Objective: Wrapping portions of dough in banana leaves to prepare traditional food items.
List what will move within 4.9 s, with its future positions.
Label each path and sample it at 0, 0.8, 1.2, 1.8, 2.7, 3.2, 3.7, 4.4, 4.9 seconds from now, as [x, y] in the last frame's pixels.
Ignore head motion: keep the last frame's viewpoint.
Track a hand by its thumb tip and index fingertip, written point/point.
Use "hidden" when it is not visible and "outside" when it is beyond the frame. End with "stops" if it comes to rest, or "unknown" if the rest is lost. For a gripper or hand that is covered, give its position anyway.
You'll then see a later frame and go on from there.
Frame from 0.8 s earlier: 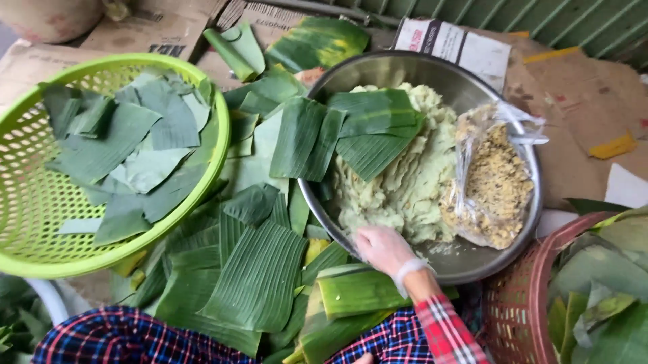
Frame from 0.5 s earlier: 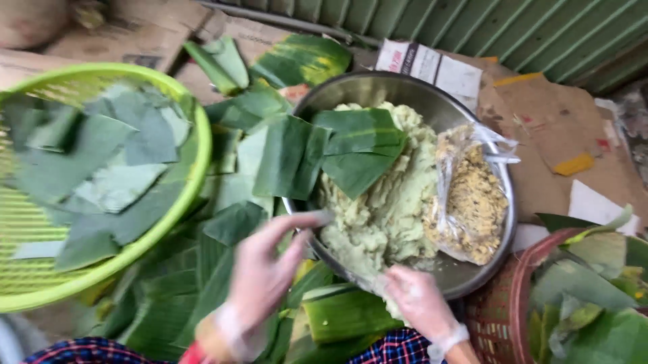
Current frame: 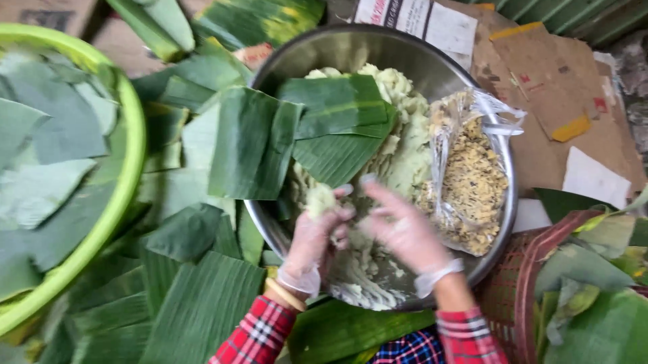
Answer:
pale green dough portion: [321, 200] [344, 244] [347, 229] [343, 225] [336, 225] [334, 229] [334, 228] [328, 236] [327, 234]
left hand: [344, 204]/[344, 192] [349, 212]/[353, 196] [342, 201]/[358, 200] [316, 190]/[352, 191] [323, 205]/[329, 186] [327, 203]/[333, 186] [326, 211]/[330, 192] [323, 209]/[343, 188] [316, 207]/[335, 192]
right hand: [372, 225]/[370, 185] [363, 240]/[359, 216] [462, 168]/[460, 166] [361, 222]/[361, 211] [345, 287]/[345, 290] [367, 289]/[362, 279] [338, 239]/[334, 231] [327, 249]/[326, 212] [337, 215]/[339, 179]

